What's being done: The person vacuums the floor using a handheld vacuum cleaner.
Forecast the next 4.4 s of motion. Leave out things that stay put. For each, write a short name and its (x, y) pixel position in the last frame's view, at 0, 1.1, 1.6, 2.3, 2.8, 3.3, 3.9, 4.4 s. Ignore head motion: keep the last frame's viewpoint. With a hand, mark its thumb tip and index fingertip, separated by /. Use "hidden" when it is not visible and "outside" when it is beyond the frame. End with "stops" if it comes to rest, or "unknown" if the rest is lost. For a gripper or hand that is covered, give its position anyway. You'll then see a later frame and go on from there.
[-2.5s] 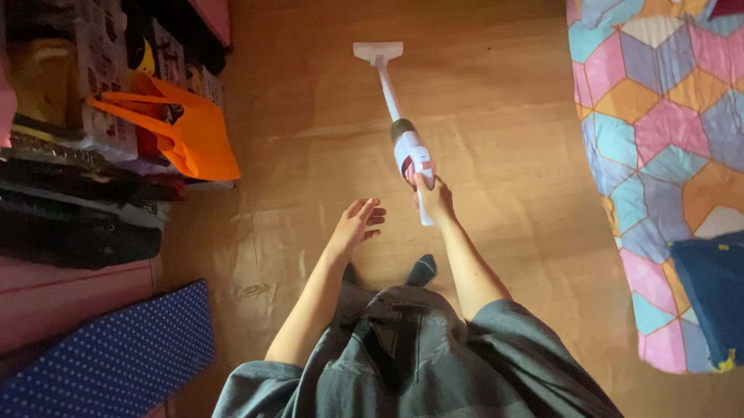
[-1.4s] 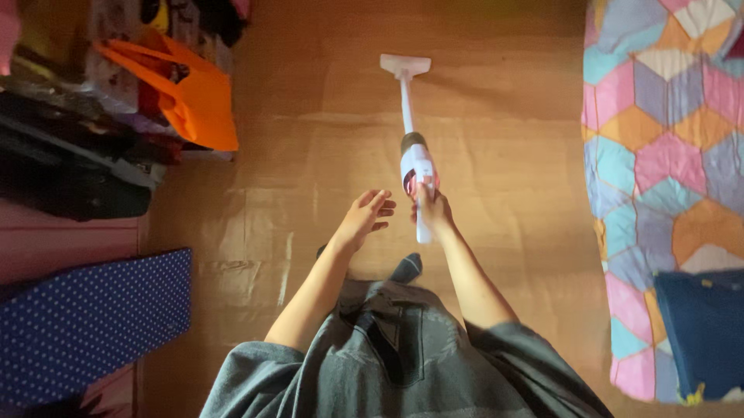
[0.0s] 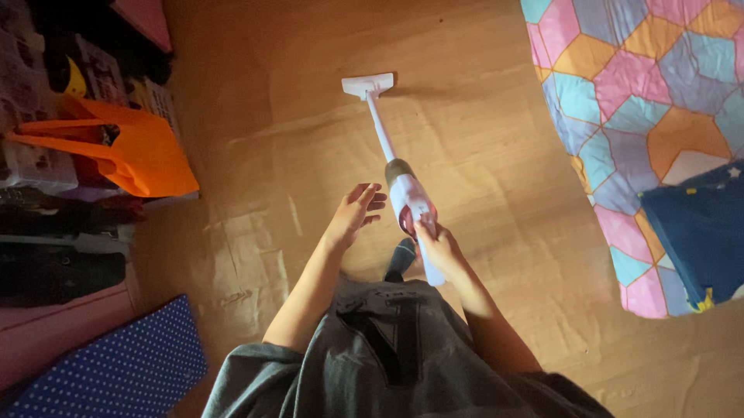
white stick vacuum cleaner: (401, 180) (417, 150) (428, 134) (459, 107) (471, 174) (487, 101) (516, 151) (521, 113)
left hand: (373, 187)/(380, 188) (384, 190)/(392, 190) (400, 180)/(408, 182) (427, 169)/(433, 173) (445, 168)/(448, 172) (448, 159)/(453, 162) (486, 161)/(490, 164) (490, 158)/(493, 162)
right hand: (417, 222)/(413, 234) (432, 188)/(432, 206) (443, 169)/(436, 188) (470, 142)/(461, 161) (496, 220)/(483, 237) (502, 132)/(495, 151) (539, 192)/(533, 208) (543, 148)/(535, 167)

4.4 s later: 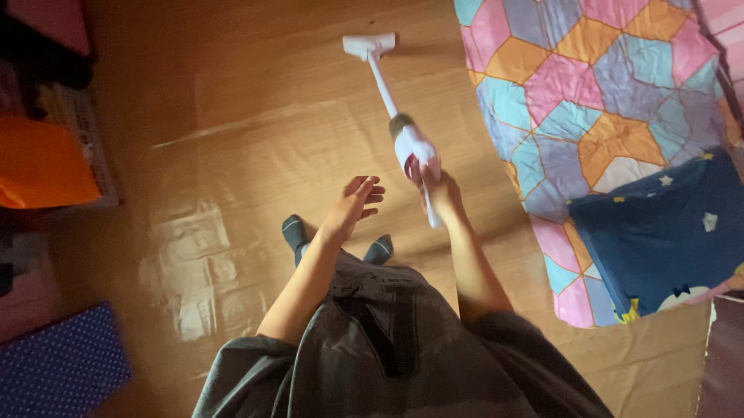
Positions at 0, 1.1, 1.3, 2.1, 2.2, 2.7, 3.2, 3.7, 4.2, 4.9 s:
white stick vacuum cleaner: (403, 130) (438, 137) (452, 142) (500, 95) (508, 111) (511, 51) (512, 114) (473, 64) (460, 117) (359, 114)
left hand: (370, 180)/(378, 181) (413, 138)/(417, 144) (436, 130)/(442, 138) (473, 108)/(477, 115) (479, 109)/(484, 116) (475, 118)/(479, 124) (482, 114)/(485, 120) (450, 128)/(455, 132) (444, 121)/(450, 127) (337, 107)/(346, 108)
right hand: (425, 165)/(422, 184) (464, 182)/(457, 200) (481, 190)/(471, 211) (530, 138)/(521, 158) (541, 153)/(533, 174) (525, 83)/(518, 106) (537, 154)/(532, 175) (482, 100)/(475, 117) (486, 160)/(480, 173) (398, 148)/(403, 164)

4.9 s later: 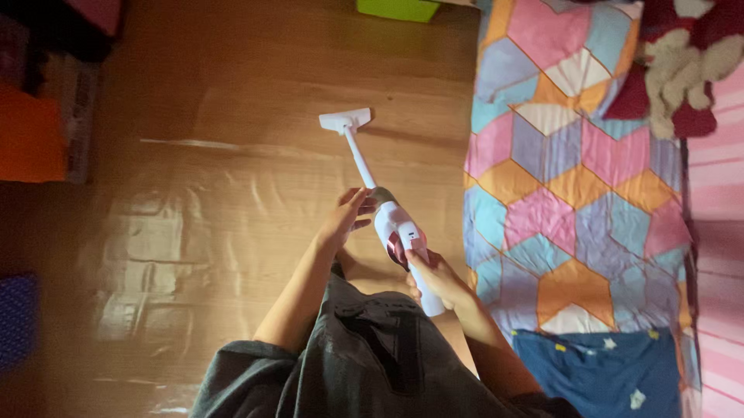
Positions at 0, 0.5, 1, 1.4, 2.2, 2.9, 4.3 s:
white stick vacuum cleaner: (385, 208) (297, 127) (247, 39) (250, 51) (194, 4) outside outside
left hand: (365, 191)/(371, 192) (297, 151)/(290, 138) (252, 45)/(231, 29) (221, 67)/(261, 56) (208, 65)/(237, 73) outside outside
right hand: (410, 251)/(409, 263) (303, 138)/(300, 145) (234, 4)/(238, 28) (230, 22)/(230, 39) (224, 51)/(230, 53) outside outside

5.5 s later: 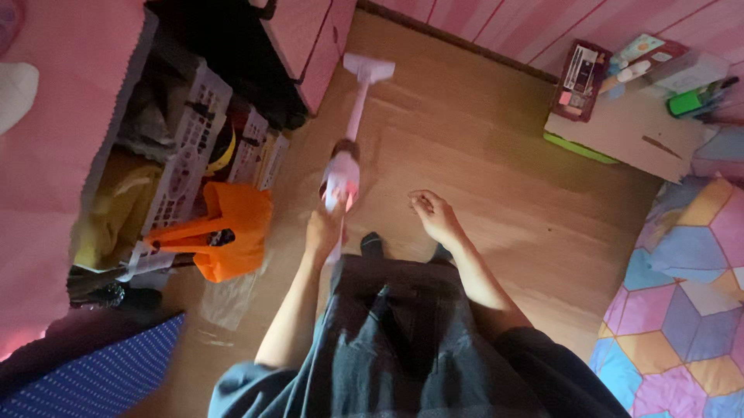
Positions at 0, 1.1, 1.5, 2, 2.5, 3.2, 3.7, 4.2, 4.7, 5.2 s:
white stick vacuum cleaner: (345, 159) (375, 157) (385, 127) (391, 154) (411, 147) (430, 162) (445, 139) (431, 192) (433, 160) (463, 173)
left hand: (343, 198)/(337, 193) (369, 189)/(367, 191) (385, 151)/(379, 162) (389, 184)/(388, 196) (418, 178)/(409, 176) (434, 180)/(433, 176) (409, 185)/(401, 181) (402, 204)/(401, 196) (398, 213)/(398, 208) (409, 220)/(408, 217)
right hand: (414, 200)/(410, 196) (413, 213)/(410, 208) (414, 222)/(412, 214) (394, 222)/(391, 218) (421, 213)/(422, 206) (435, 203)/(432, 201) (460, 163)/(450, 173) (448, 236)/(438, 242) (436, 195)/(431, 198) (464, 208)/(462, 203)

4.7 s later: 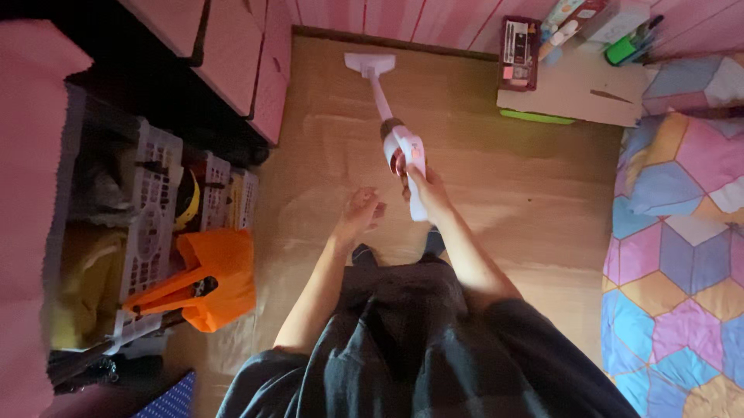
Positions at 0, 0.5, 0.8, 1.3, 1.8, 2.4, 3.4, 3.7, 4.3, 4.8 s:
white stick vacuum cleaner: (395, 135) (427, 140) (450, 149) (487, 147) (554, 178) (587, 148) (596, 170) (566, 146) (509, 140) (459, 168)
left hand: (377, 196)/(376, 192) (389, 199)/(389, 198) (416, 202)/(414, 200) (457, 199)/(453, 196) (521, 195)/(514, 194) (559, 193)/(550, 194) (560, 193)/(552, 195) (534, 194)/(527, 195) (471, 207)/(466, 204) (428, 192)/(426, 192)
right hand: (407, 167)/(403, 173) (437, 173)/(435, 170) (463, 181)/(457, 186) (500, 180)/(497, 174) (573, 217)/(566, 216) (600, 180)/(588, 183) (604, 212)/(591, 220) (568, 179)/(558, 186) (518, 168)/(507, 180) (479, 203)/(472, 213)

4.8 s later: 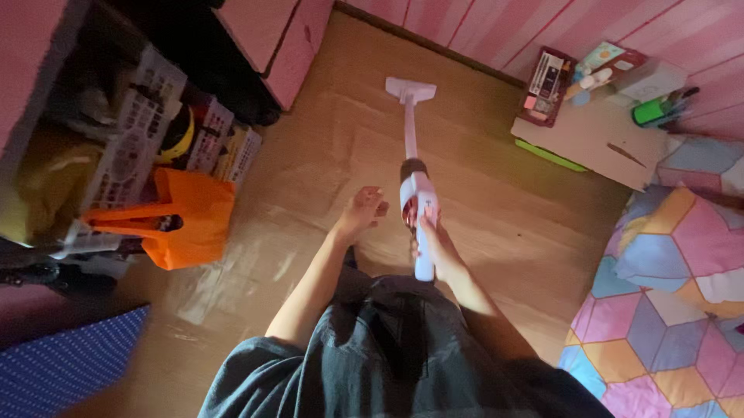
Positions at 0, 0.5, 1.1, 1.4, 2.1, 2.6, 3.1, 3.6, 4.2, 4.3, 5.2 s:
white stick vacuum cleaner: (415, 178) (390, 147) (361, 120) (348, 145) (342, 153) (329, 136) (316, 229) (327, 194) (302, 245) (303, 237) (322, 239)
left hand: (380, 192)/(380, 192) (354, 170)/(357, 171) (333, 174)/(338, 175) (326, 178)/(331, 175) (318, 187)/(323, 183) (312, 207)/(319, 211) (298, 237)/(300, 237) (285, 247)/(291, 248) (278, 235)/(287, 232) (276, 235)/(283, 233) (284, 245)/(292, 243)
right hand: (423, 217)/(416, 225) (397, 178)/(386, 192) (368, 149)/(362, 164) (360, 183)/(358, 192) (352, 194)/(350, 205) (336, 159)/(332, 168) (328, 271)/(326, 280) (337, 223)/(337, 243) (304, 293)/(301, 300) (304, 285)/(301, 291) (318, 287)/(313, 291)

